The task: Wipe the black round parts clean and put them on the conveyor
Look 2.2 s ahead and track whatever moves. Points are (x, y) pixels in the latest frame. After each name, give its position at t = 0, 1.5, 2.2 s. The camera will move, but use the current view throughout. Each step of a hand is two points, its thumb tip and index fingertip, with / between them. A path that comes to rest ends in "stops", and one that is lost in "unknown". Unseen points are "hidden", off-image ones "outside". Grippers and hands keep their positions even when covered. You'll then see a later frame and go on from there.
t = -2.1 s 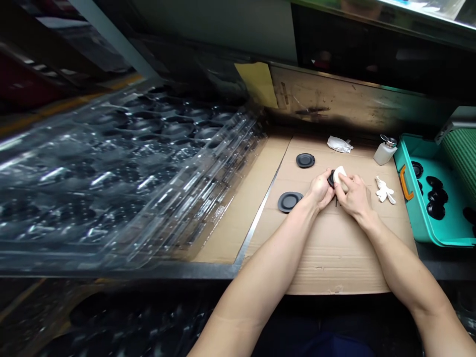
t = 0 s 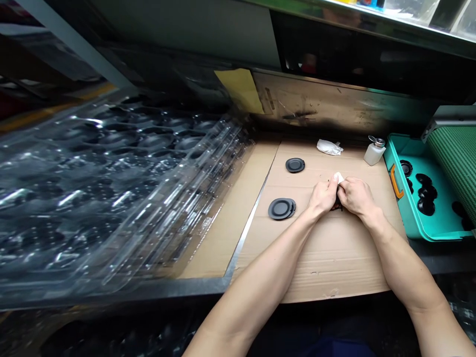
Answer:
black round cap: (338, 192) (315, 172) (320, 171)
left hand: (340, 175)/(339, 198) (301, 160)/(317, 157) (326, 168)/(319, 159)
right hand: (340, 188)/(340, 192) (338, 182)/(337, 176) (340, 184)/(338, 181)

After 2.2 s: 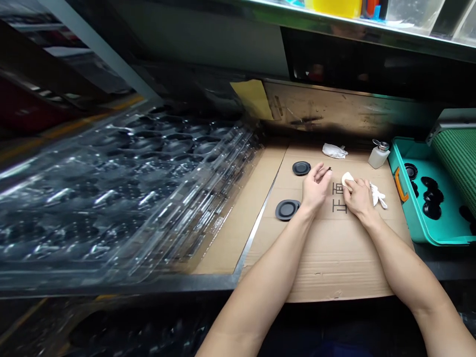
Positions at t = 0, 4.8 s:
black round cap: (325, 173) (300, 168)
left hand: (331, 170)/(324, 162) (399, 165)/(393, 156)

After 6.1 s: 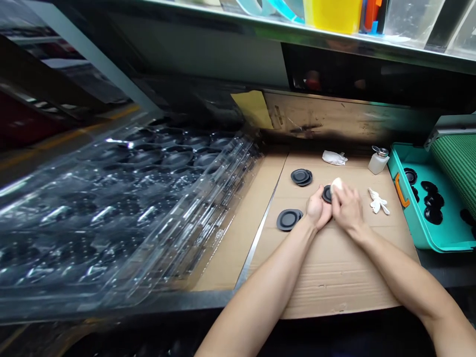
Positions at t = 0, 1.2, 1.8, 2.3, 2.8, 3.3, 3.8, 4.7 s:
black round cap: (328, 194) (332, 196) (330, 193) (332, 199) (335, 201) (331, 200) (329, 194) (331, 195)
cream wiping pad: (337, 184) (342, 205) (347, 192) (335, 199) (341, 193) (336, 198) (353, 188) (341, 193)
left hand: (323, 183)/(336, 179) (327, 184)/(340, 185) (321, 183)/(333, 181) (330, 184)/(345, 182) (333, 186)/(345, 186) (329, 185)/(343, 182) (319, 181)/(334, 181) (323, 183)/(335, 182)
right hand: (331, 199)/(326, 190) (338, 198)/(338, 197) (351, 184)/(351, 179) (340, 190)/(347, 175) (342, 188)/(346, 180) (336, 194)/(341, 184) (358, 182)/(363, 178) (343, 188)/(346, 185)

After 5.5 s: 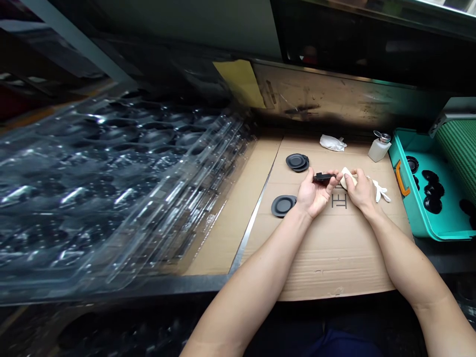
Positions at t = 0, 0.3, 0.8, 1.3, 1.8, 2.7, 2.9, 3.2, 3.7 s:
black round cap: (324, 178) (324, 179) (328, 181) (335, 182) (334, 182) (339, 190) stops
crumpled white cloth: (381, 191) (381, 191) (374, 193) (391, 144) (394, 120) (347, 184) (344, 182) (342, 182) hidden
left hand: (313, 169)/(331, 168) (312, 170)/(331, 170) (315, 161)/(329, 171) (328, 165)/(337, 172) (324, 163)/(338, 170) (336, 170)/(347, 189) (336, 171)/(346, 192) (339, 172)/(347, 193) (337, 174)/(346, 195)
right hand: (346, 175)/(351, 175) (346, 176)/(351, 175) (371, 181)/(374, 177) (392, 146)/(392, 142) (397, 126)/(394, 125) (344, 180)/(342, 180) (344, 183)/(342, 184) stops

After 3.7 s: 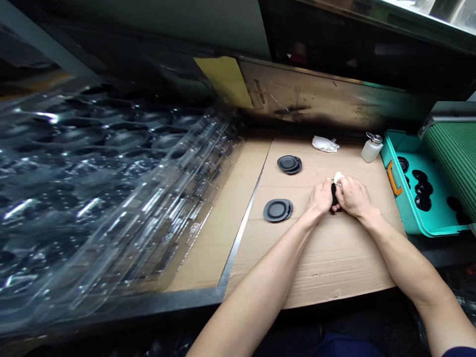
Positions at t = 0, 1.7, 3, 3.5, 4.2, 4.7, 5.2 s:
black round cap: (334, 193) hidden (266, 209) (281, 209) (278, 211) (255, 222) (262, 226)
crumpled white cloth: hidden (345, 184) (372, 188) stops

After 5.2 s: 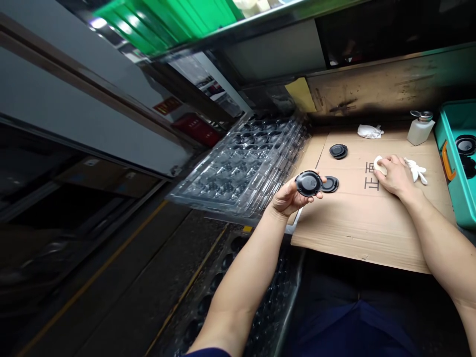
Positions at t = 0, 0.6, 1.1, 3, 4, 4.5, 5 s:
black round cap: (308, 183) (320, 184) (332, 183) (326, 186) stops
black round cap: hidden hidden hidden (379, 159) (365, 159) stops
cream wiping pad: (379, 165) (379, 164) (378, 165) hidden (367, 161) (372, 157) (389, 142)
left hand: (295, 182)/(319, 166) (328, 195)/(325, 178) (339, 193)/(339, 178) (383, 152)/(377, 144) (361, 154)/(374, 150) (361, 154)/(370, 152) (358, 151)/(370, 152)
right hand: (376, 170)/(378, 166) (376, 171)/(377, 166) (376, 171)/(377, 167) (381, 169)/(380, 163) (363, 168)/(363, 159) (367, 167)/(367, 159) (381, 149)/(392, 137)

